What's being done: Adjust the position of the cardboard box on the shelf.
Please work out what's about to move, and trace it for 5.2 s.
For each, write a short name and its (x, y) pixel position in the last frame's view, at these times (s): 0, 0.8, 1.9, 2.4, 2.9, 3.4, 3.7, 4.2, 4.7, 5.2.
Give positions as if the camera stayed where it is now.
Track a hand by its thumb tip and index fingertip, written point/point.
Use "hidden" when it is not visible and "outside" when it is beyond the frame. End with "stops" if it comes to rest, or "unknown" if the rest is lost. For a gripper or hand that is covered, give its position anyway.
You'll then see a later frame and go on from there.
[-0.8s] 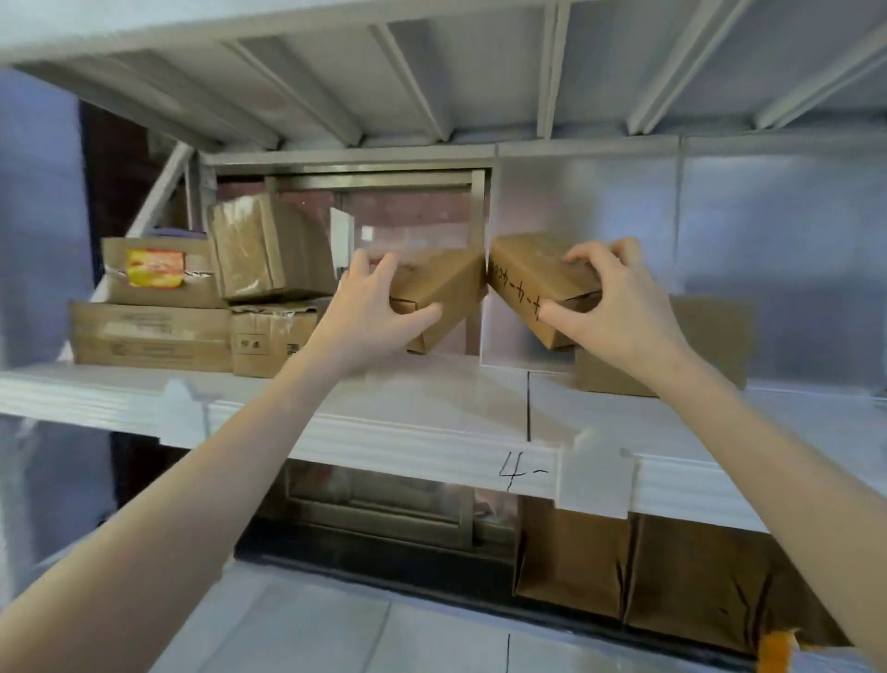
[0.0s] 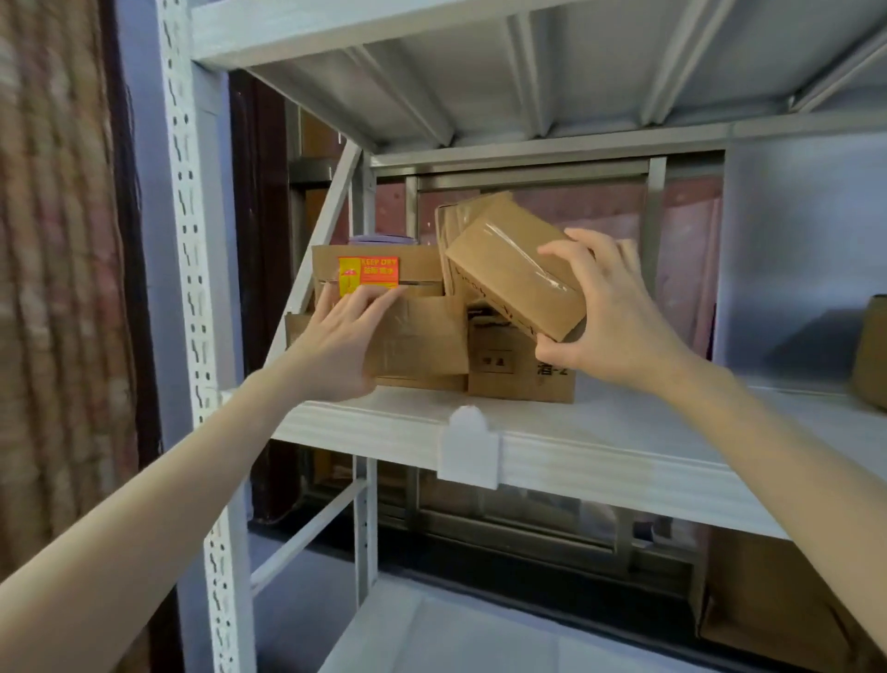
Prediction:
small taped cardboard box: (405, 337) (341, 360) stops
small cardboard box with handwritten numbers: (518, 271) (476, 354) (453, 374) stops
cardboard box pair with white shipping label: (873, 354) (873, 354) (873, 354) (873, 354) (873, 354) outside outside (721, 247) (466, 223) (371, 237)
left hand: (375, 380)/(399, 287) (380, 367)/(365, 299) (849, 347)/(830, 251) outside outside outside outside (771, 316)/(770, 152) (408, 300)/(400, 184) (316, 253)/(282, 235)
right hand: (534, 342)/(541, 249) (504, 400)/(466, 333) outside outside outside outside outside (832, 318)/(857, 172) (559, 247)/(580, 157) (391, 271)/(411, 215)

